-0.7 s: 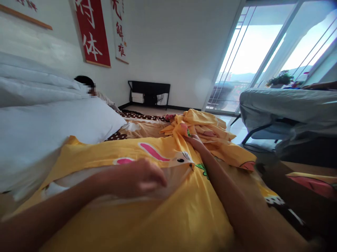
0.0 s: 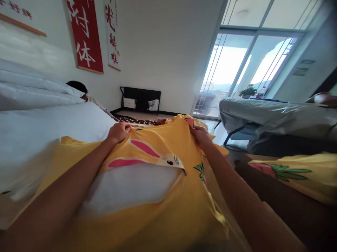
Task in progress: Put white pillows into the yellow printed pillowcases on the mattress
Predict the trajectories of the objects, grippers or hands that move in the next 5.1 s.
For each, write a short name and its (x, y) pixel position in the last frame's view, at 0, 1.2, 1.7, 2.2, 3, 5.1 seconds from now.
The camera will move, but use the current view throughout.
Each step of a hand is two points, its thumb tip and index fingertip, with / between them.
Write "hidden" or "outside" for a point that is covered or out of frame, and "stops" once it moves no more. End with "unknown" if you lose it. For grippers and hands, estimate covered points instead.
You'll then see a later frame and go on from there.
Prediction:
pillow in yellow rabbit-print pillowcase: (137, 181) (128, 193) (129, 199) (126, 199) stops
left hand: (131, 128)/(131, 131) (193, 121)/(188, 129) (197, 121)/(192, 129) (186, 116)/(184, 126) (190, 120)/(187, 122) (201, 123)/(202, 125)
right hand: (186, 127)/(187, 128) (204, 133)/(202, 139) (210, 136)/(207, 139) (204, 126)/(204, 130) (209, 125)/(207, 119) (197, 122)/(191, 126)

